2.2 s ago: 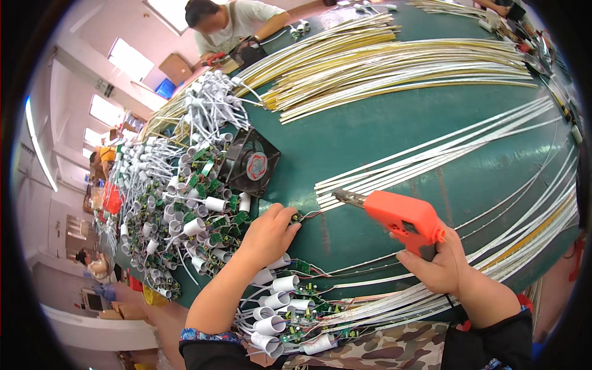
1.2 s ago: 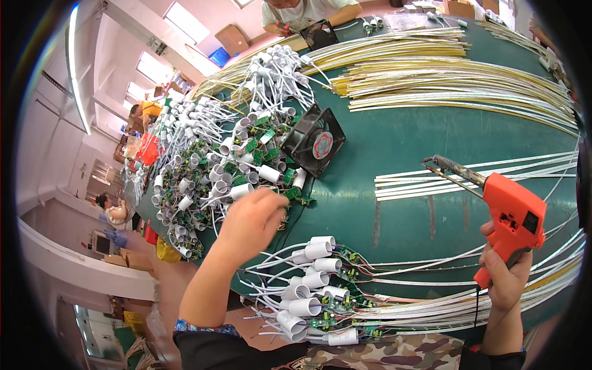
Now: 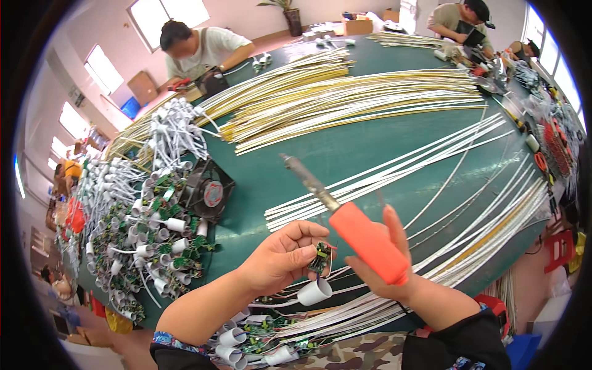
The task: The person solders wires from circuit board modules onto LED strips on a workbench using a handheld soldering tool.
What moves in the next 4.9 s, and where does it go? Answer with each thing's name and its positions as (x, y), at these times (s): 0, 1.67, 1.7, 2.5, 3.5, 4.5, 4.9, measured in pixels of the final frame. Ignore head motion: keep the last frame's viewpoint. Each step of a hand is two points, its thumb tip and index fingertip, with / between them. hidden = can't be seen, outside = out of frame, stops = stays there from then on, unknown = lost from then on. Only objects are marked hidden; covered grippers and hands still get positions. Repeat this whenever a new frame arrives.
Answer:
orange soldering gun: (364, 239) (362, 222) (362, 222) (391, 192) (374, 205) (368, 215) (346, 228)
circuit board module with white cap: (320, 264) (327, 254) (326, 254) (317, 273) (330, 271) (241, 253) (242, 254)
left hand: (309, 248)/(324, 232) (318, 247)/(321, 229) (319, 247)/(321, 231) (336, 257)/(334, 263) (344, 256)/(340, 261) (268, 236)/(264, 238) (271, 233)/(267, 236)
right hand: (348, 266)/(387, 206) (339, 258)/(346, 245) (339, 257)/(344, 244) (366, 235)/(369, 221) (351, 250)/(354, 241) (358, 258)/(355, 222) (345, 264)/(338, 233)

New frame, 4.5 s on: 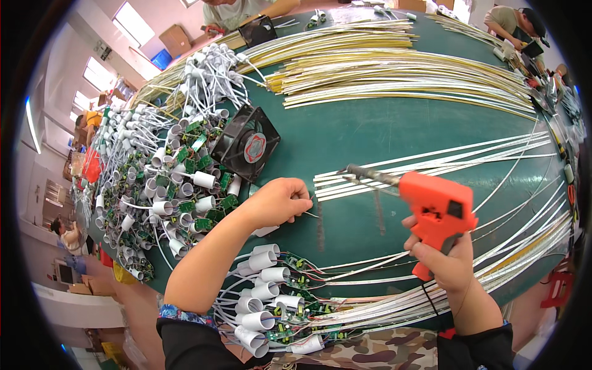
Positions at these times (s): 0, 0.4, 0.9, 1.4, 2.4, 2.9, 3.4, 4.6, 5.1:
orange soldering gun: (435, 205) (406, 214) (391, 223) (394, 223) (398, 224) (400, 222) stops
circuit board module with white cap: (275, 222) (275, 224) (276, 222) (276, 222) (274, 222) (273, 222) (298, 197) hidden (297, 202)
right hand: (416, 251)/(418, 209) (398, 254)/(395, 218) (384, 260)/(384, 238) (385, 262)/(387, 235) (391, 265)/(394, 228) (393, 262)/(396, 232) (394, 261)/(396, 233) stops

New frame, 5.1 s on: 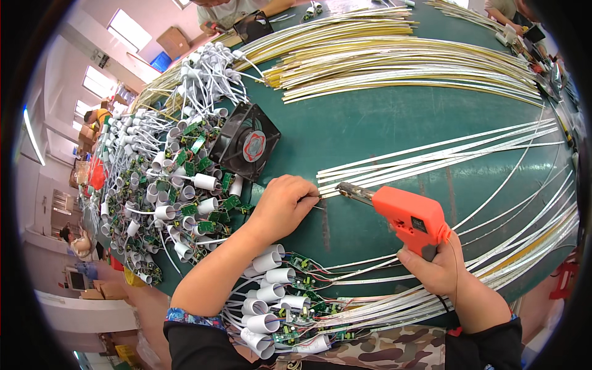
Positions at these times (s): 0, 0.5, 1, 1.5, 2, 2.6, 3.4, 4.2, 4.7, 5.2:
orange soldering gun: (410, 216) (400, 216) (392, 219) (392, 219) (400, 217) (413, 216) (414, 217) (405, 216) (393, 219) (392, 220)
circuit board module with white cap: (302, 200) (308, 192) (310, 191) (310, 192) (310, 191) (308, 190) hidden hidden hidden hidden
right hand: (402, 255)/(403, 228) (395, 257)/(396, 225) (388, 257)/(389, 222) (388, 257)/(390, 222) (393, 258)/(395, 224) (405, 258)/(407, 226) (406, 259)/(408, 225) (400, 257)/(400, 224) (389, 254)/(393, 216) (387, 255)/(390, 217)

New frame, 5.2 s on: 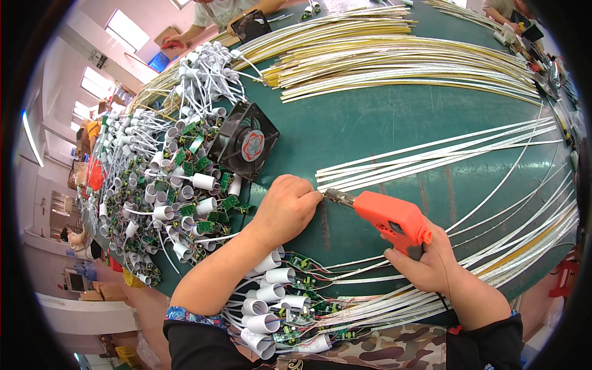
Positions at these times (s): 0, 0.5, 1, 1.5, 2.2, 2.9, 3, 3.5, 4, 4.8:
orange soldering gun: (391, 218) (410, 212) (419, 209) (425, 208) (467, 189) (384, 235) (364, 238) (350, 216) (373, 224) (509, 177)
circuit board module with white cap: hidden hidden hidden (307, 197) (296, 227) hidden hidden hidden hidden hidden
long white LED strip: (437, 166) (437, 166) (437, 166) (437, 166) (437, 192) (520, 224) (520, 224) (480, 218) hidden hidden
white LED strip with yellow side: hidden hidden hidden hidden hidden hidden hidden (482, 161) (465, 131) (481, 129)
left hand: (312, 204)/(319, 197) (312, 204)/(319, 197) (311, 203)/(319, 198) (306, 205)/(311, 193) (288, 242)/(289, 221) (379, 322)/(387, 292) (370, 318)/(377, 302) (342, 296)/(344, 288) (357, 306)/(342, 290) (340, 216)/(339, 199)
right hand: (387, 254)/(390, 216) (405, 251)/(402, 223) (410, 252)/(411, 222) (415, 248)/(417, 217) (454, 237)/(461, 190) (383, 301)/(385, 226) (372, 304)/(369, 231) (522, 181)/(530, 175) (523, 155)/(525, 135) (499, 229)/(487, 193)

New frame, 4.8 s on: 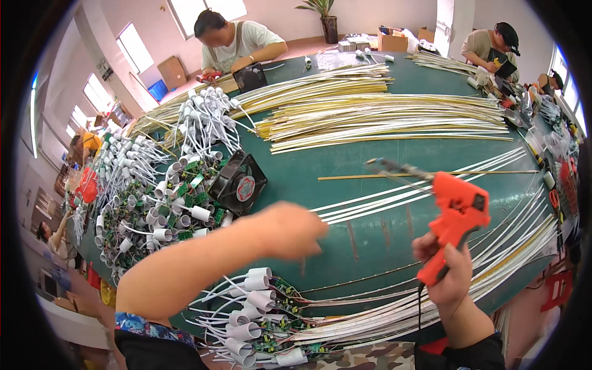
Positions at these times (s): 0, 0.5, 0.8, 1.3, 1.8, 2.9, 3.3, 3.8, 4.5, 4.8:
orange soldering gun: (457, 209) (483, 201) (483, 201) (485, 198) (489, 196) (485, 200) (448, 226) (370, 290) (418, 229) (447, 219)
circuit board module with white cap: hidden hidden hidden hidden hidden (170, 211) (302, 254) (346, 277) (346, 290) (332, 283)
white LED strip with yellow side: (430, 175) (443, 171) (438, 170) (423, 205) (405, 222) (424, 218) stops
left hand: (314, 250)/(314, 237) (320, 179)/(320, 178) (316, 179)/(315, 178) (299, 227)/(301, 230) (304, 239)/(300, 236) (171, 231)/(174, 221) (299, 236)/(314, 229) (365, 242)/(369, 248) (371, 258)/(376, 261) (362, 259)/(364, 267)
right hand: (449, 252)/(438, 225) (476, 235)/(467, 213) (475, 232)/(466, 211) (478, 230)/(468, 212) (480, 228)/(469, 209) (470, 241)/(468, 207) (417, 266)/(418, 238) (366, 279)/(384, 252) (381, 264)/(385, 251) (404, 249)/(408, 243)

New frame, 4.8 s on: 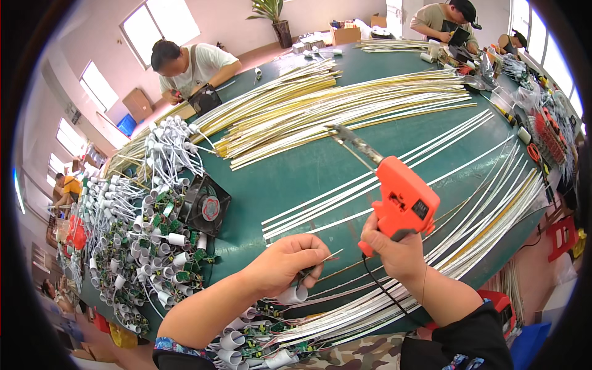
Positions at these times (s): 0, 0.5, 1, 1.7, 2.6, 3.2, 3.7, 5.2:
orange soldering gun: (403, 200) (377, 216) (375, 216) (403, 213) (328, 254) (329, 254) (326, 256) (332, 251)
circuit board module with white cap: (299, 282) (311, 264) (312, 281) (205, 251) hidden hidden hidden hidden
left hand: (323, 255)/(327, 262) (330, 251)/(327, 250) (334, 251)/(333, 257) (213, 236)/(210, 240) (267, 249)/(261, 254) stops
right hand: (363, 238)/(367, 232) (347, 254)/(351, 236) (347, 250)/(349, 241) (370, 250)/(369, 221) (329, 281)/(323, 259) (328, 283)/(324, 258) (328, 283)/(320, 254) (331, 281)/(324, 258)

